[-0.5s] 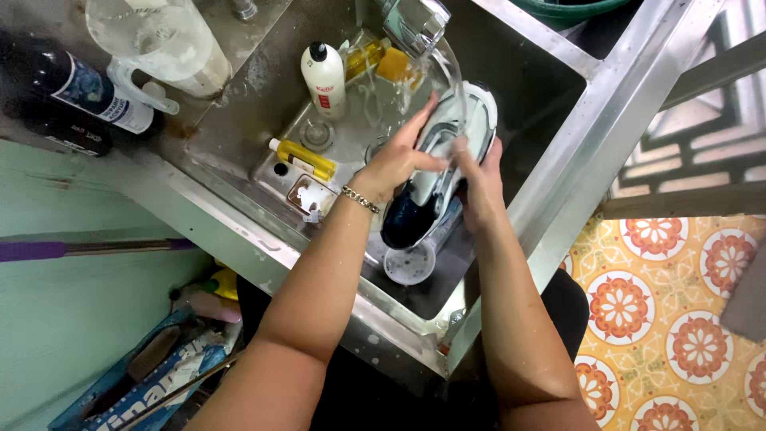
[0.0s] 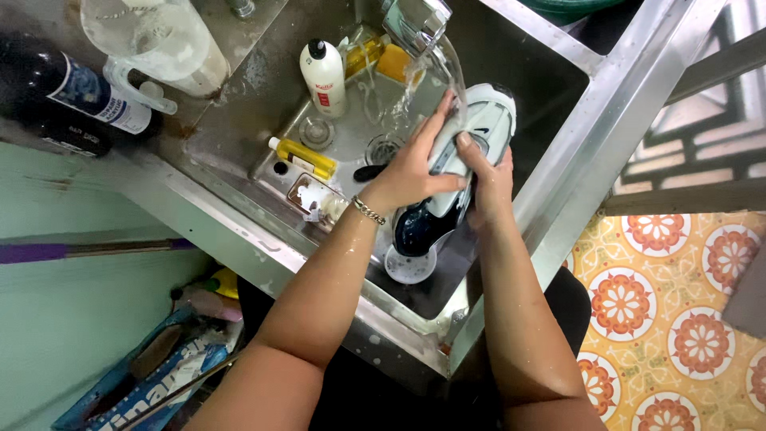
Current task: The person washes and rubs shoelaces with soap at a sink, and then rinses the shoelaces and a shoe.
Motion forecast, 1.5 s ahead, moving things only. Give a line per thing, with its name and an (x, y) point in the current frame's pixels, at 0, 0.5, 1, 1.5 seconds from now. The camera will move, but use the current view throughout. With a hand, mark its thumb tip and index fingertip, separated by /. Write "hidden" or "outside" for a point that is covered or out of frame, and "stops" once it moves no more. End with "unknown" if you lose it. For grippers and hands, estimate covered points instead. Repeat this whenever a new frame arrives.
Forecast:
white and navy sneaker: (452, 170) (448, 166) (453, 148) (518, 114)
left hand: (460, 182)/(452, 90) (423, 177)/(441, 92) (438, 148)/(440, 80) (434, 125)/(440, 135)
right hand: (456, 132)/(480, 128) (446, 144)/(483, 127) (460, 133)/(475, 120) (524, 100)/(576, 110)

